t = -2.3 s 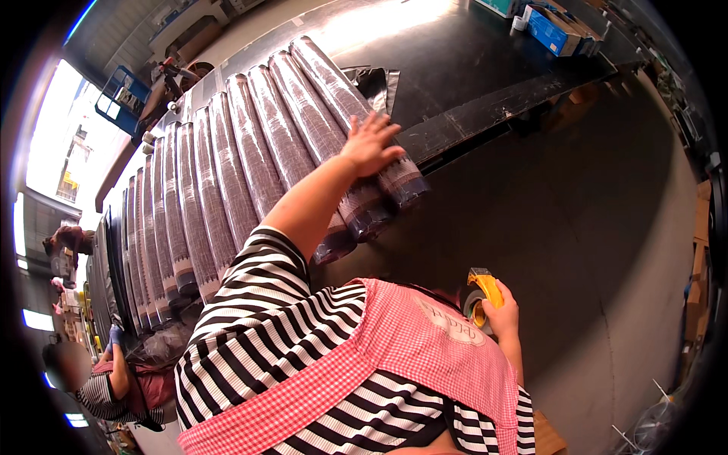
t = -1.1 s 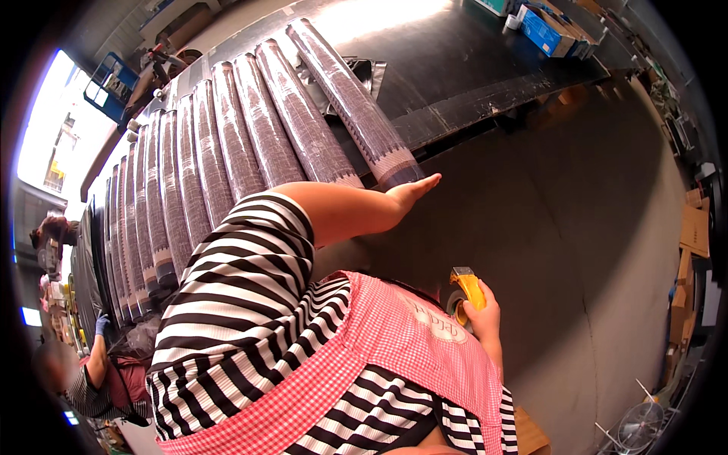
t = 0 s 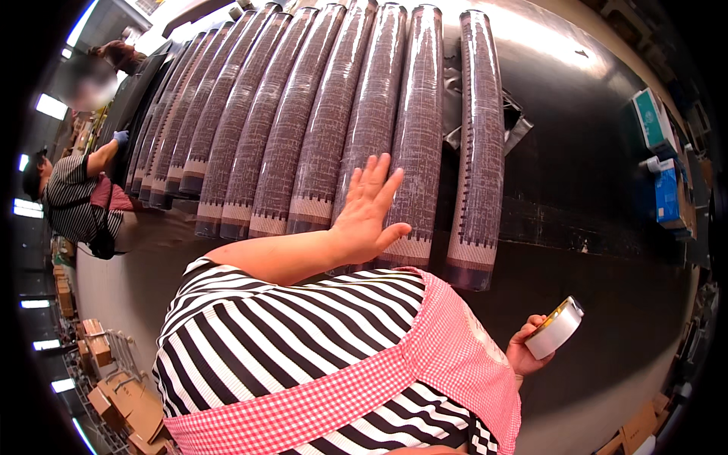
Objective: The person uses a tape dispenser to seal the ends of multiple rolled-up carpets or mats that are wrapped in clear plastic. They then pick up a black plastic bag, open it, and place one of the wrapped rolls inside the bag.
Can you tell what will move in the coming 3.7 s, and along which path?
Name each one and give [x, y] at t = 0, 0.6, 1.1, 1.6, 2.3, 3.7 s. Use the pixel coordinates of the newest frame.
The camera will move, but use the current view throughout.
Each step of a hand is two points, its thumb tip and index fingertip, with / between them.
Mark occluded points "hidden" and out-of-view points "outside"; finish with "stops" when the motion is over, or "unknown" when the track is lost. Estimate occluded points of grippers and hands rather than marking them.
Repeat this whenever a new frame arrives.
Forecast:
yellow tape dispenser with clear tape: [555, 328] [563, 239] [568, 236] [596, 212] [591, 207] [583, 207]
left hand: [409, 230]/[405, 173] [379, 186]/[352, 145] [352, 281]/[327, 252] [325, 241]/[310, 224] [321, 238]/[303, 220] [364, 269]/[367, 260]
right hand: [554, 348]/[547, 314] [572, 256]/[557, 237] [575, 253]/[564, 233] [599, 222]/[586, 216] [594, 217]/[581, 212] [585, 222]/[577, 212]

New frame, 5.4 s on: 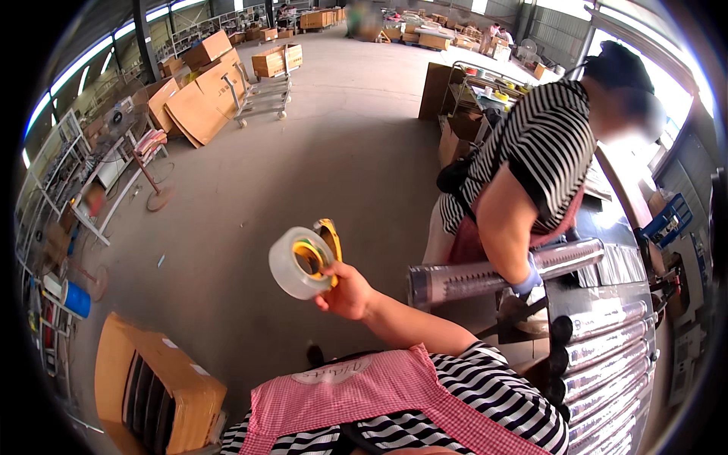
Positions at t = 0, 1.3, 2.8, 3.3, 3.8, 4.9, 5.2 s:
yellow tape dispenser with clear tape: [306, 260] [394, 122] [491, 101] [491, 101] [491, 101] hidden hidden
left hand: [264, 398]/[257, 395] [303, 174]/[301, 174] [383, 117]/[383, 120] [436, 138]/[440, 139] [379, 208]/[382, 218] [415, 364]/[422, 362] [428, 376]/[434, 372]
right hand: [324, 268]/[312, 273] [398, 130]/[396, 136] [436, 131]/[438, 136] [362, 182]/[360, 191] [292, 226]/[288, 236] [235, 410]/[231, 412] outside

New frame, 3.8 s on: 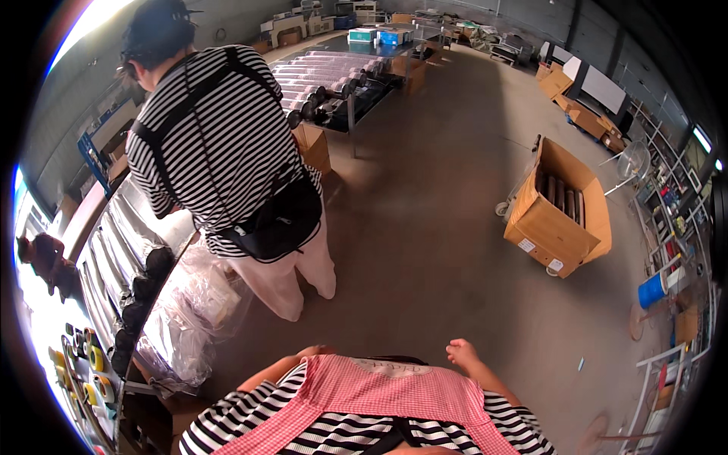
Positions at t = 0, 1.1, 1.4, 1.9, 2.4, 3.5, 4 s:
rolled mat wrapped in clear plastic: [324, 58] [324, 58] [324, 58] [324, 58] [344, 67] [332, 56] [340, 59]
stack of black plastic bags: hidden hidden hidden [350, 55] [350, 55] [334, 66] [357, 57]
left hand: [327, 360]/[327, 351] [359, 205]/[352, 208] [353, 198]/[345, 202] [393, 76]/[390, 73] [390, 70]/[392, 66] [363, 49]/[358, 47] [374, 64]/[371, 61]
right hand: [443, 349]/[447, 344] [494, 204]/[497, 204] [464, 126]/[465, 125] [451, 115]/[453, 117] [378, 65]/[374, 66] [334, 70]/[334, 73] [363, 56]/[360, 58]

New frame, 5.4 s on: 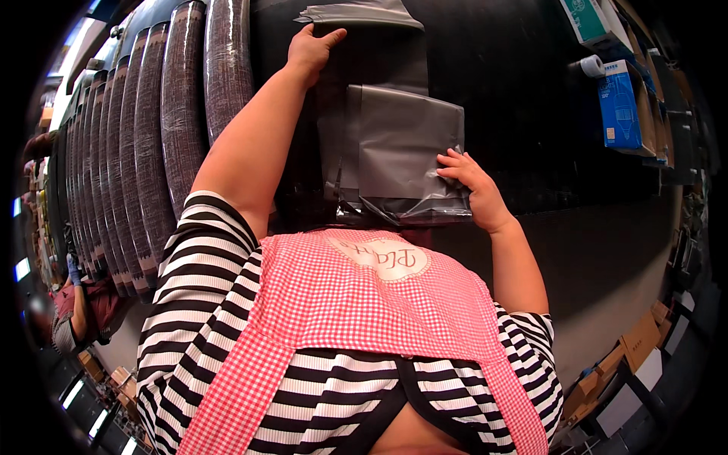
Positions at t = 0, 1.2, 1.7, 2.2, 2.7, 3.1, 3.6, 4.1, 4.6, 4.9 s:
rolled mat wrapped in clear plastic: [229, 63] [229, 63] [229, 63] [229, 63] [229, 63] [234, 91] [253, 88] [293, 102] [419, 292] [439, 310]
stack of black plastic bags: [381, 131] [358, 28] [365, 44] [381, 58] [384, 65] [360, 72] [364, 92] stops
right hand: [459, 184]/[441, 174] [418, 92]/[409, 83] [413, 135]/[410, 122] [450, 162]/[444, 148] [444, 171]/[437, 157] [420, 189]/[423, 169] [302, 164]/[310, 143] [306, 242]/[313, 174] [431, 321]/[456, 296] [436, 327]/[445, 309]

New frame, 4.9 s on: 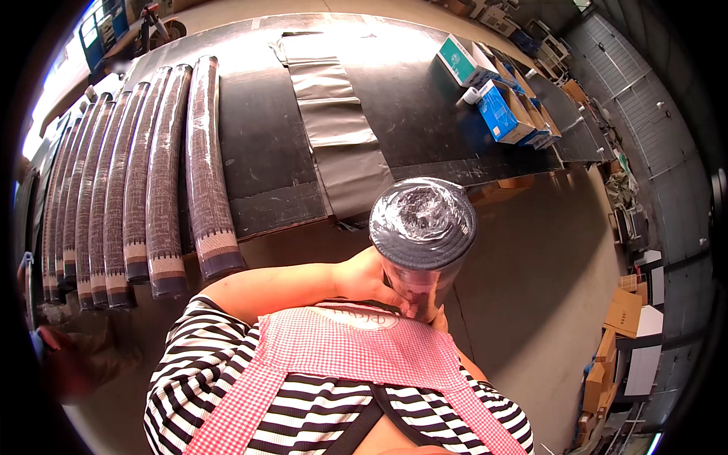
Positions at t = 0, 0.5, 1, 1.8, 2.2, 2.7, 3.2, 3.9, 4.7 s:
rolled mat wrapped in clear plastic: [420, 250] [425, 224] [423, 236] [406, 265] [407, 268] [391, 226] [386, 217] [336, 150] [352, 147]
black plastic bag: hidden [338, 131] [339, 125] [342, 115] [339, 116] [323, 92] [322, 88] [333, 12] [333, 97]
left hand: [403, 306]/[420, 282] [352, 215]/[351, 203] [346, 202]/[345, 201] [339, 166]/[344, 162] [331, 168]/[336, 165] [330, 127]/[328, 129] [334, 128]/[336, 128] [305, 35]/[309, 35] [333, 187]/[334, 186]
right hand: [423, 307]/[423, 297] [452, 318]/[434, 297] [454, 342]/[445, 315] [458, 342]/[473, 314] [459, 335]/[472, 304] [437, 329]/[452, 295] [424, 314]/[441, 279] [373, 106]/[382, 86] [370, 181]/[360, 176]

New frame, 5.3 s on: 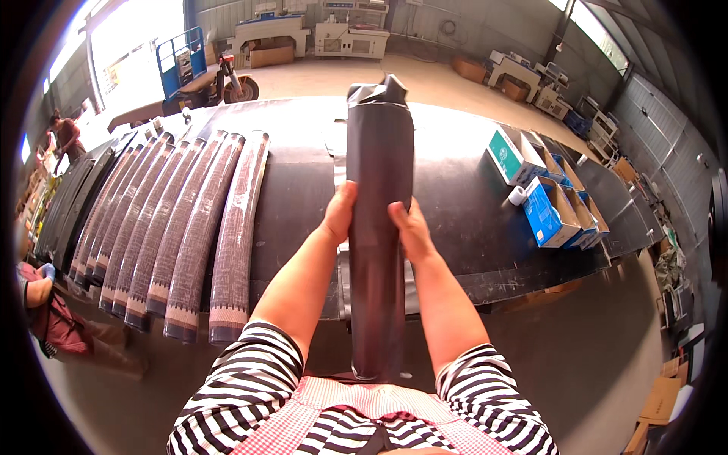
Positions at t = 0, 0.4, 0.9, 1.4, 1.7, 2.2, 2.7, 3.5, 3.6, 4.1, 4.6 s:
rolled mat wrapped in clear plastic: [379, 233] [378, 229] [372, 229] [367, 224] [366, 249] [366, 249] [366, 249] [366, 249] [366, 249] [366, 249] [355, 230]
black plastic bag: [380, 216] [383, 221] [377, 210] [364, 219] [359, 241] [356, 259] [354, 253] [355, 256] [355, 256] [357, 245] [354, 229]
left hand: [354, 189]/[359, 185] [378, 358]/[365, 320] [379, 268]/[362, 257] [352, 290]/[340, 274] [346, 338]/[343, 334] [385, 343]/[387, 334] [387, 353]/[390, 352] [383, 347]/[387, 347] [373, 357]/[375, 357] [282, 410]/[285, 403] [337, 322]/[341, 317]
right hand: [392, 214]/[402, 200] [371, 367]/[385, 326] [384, 302]/[386, 279] [382, 321]/[385, 302] [389, 338]/[389, 340] [392, 344]/[390, 347] [397, 341]/[391, 344] [396, 340]/[393, 345] [395, 341]/[393, 346] [415, 323]/[410, 311] [389, 319]/[385, 316]

